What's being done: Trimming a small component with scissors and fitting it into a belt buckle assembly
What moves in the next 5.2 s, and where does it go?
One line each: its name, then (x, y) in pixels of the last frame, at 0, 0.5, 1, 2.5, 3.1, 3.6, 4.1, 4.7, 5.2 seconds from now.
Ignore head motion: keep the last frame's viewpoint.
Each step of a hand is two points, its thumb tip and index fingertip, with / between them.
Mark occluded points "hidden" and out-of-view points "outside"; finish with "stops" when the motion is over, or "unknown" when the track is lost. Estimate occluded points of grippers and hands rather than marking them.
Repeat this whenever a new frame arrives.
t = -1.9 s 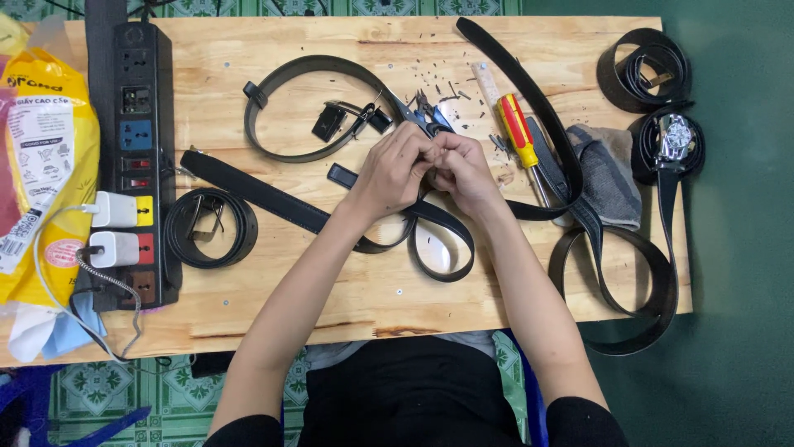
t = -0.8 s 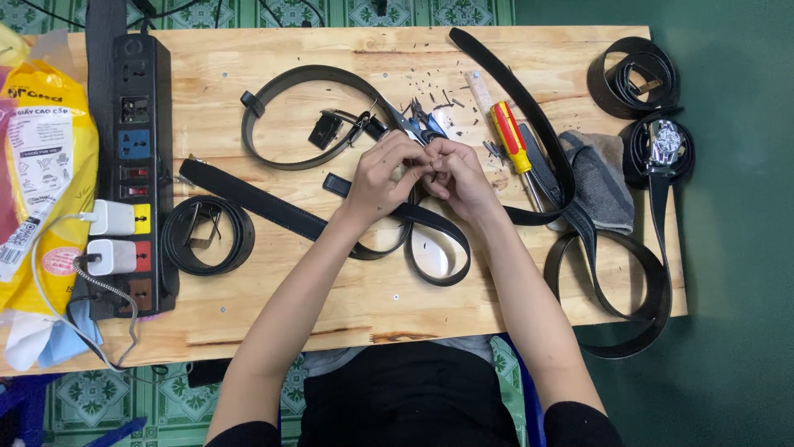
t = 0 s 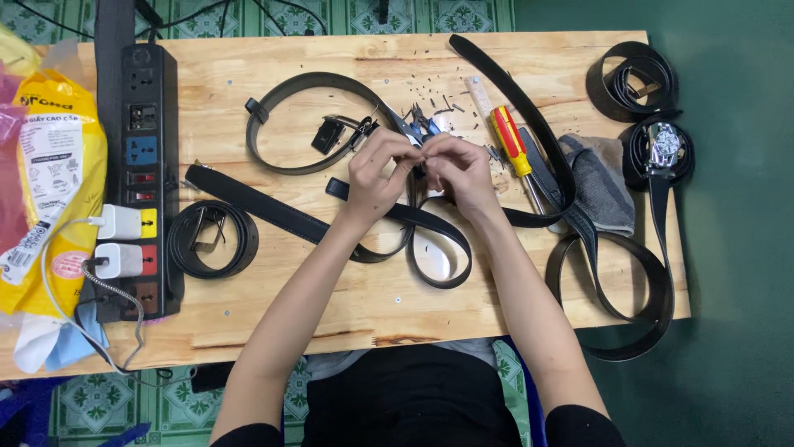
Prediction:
left hand: (422, 147)/(422, 154) (423, 146)/(426, 139) (421, 143)/(424, 143) (422, 151)/(424, 147) (427, 150)/(431, 146) (431, 155)/(433, 150) (429, 153)/(436, 153) (428, 154)/(434, 157) (432, 162)/(433, 160)
right hand: (426, 159)/(426, 156) (424, 156)/(426, 147) (431, 153)/(428, 139) (429, 151)/(430, 143) (428, 155)/(433, 150) (431, 156)/(435, 151) (431, 160)/(434, 155) stops

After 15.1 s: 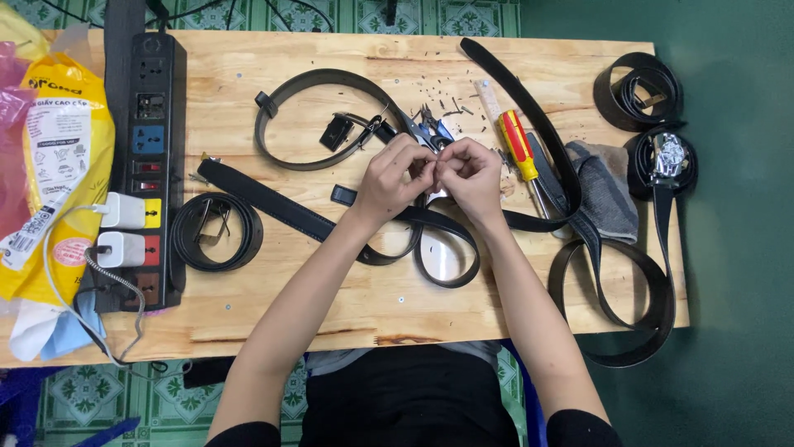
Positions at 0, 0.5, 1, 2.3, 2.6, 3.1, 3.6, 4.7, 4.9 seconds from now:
small dark buckle component: (437, 160) (440, 163) (437, 162) (438, 162) (435, 161) (435, 155) (434, 151) (428, 147) (428, 147)
left hand: (436, 157)/(436, 160) (440, 162)/(439, 164) (437, 164)/(436, 167) (437, 160)/(439, 163) (435, 160)/(433, 165) (434, 160)/(434, 162) (430, 154)/(432, 154) (416, 138)/(417, 136) (422, 142)/(422, 140)

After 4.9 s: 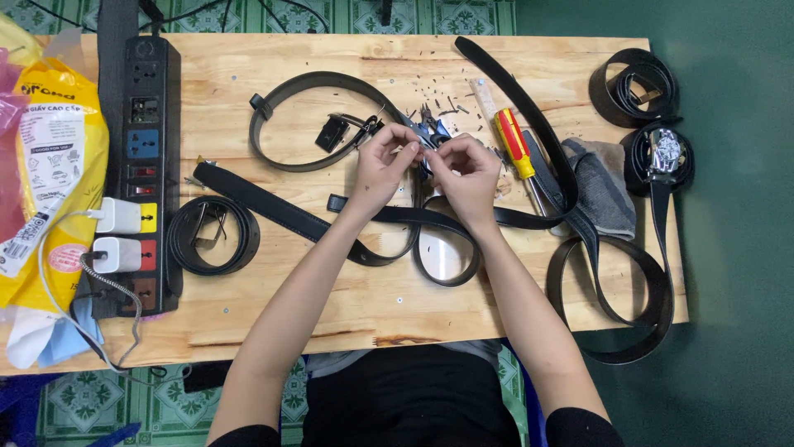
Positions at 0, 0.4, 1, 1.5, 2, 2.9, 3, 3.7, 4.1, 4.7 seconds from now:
left hand: (417, 142)/(417, 140) (420, 145)/(421, 144) (428, 153)/(429, 153) (431, 157)/(431, 158) (429, 159)/(430, 162) (410, 145)/(413, 144) (392, 136)/(400, 135) (419, 143)/(421, 142) (418, 146)/(421, 141) (423, 147)/(418, 134)
right hand: (429, 152)/(435, 151) (439, 147)/(435, 139) (431, 156)/(435, 155) (432, 159)/(437, 161) (431, 161)/(436, 163) (435, 163)/(439, 164) (436, 164)/(442, 166) (430, 148)/(430, 139) (438, 145)/(433, 146) (441, 144)/(438, 149)

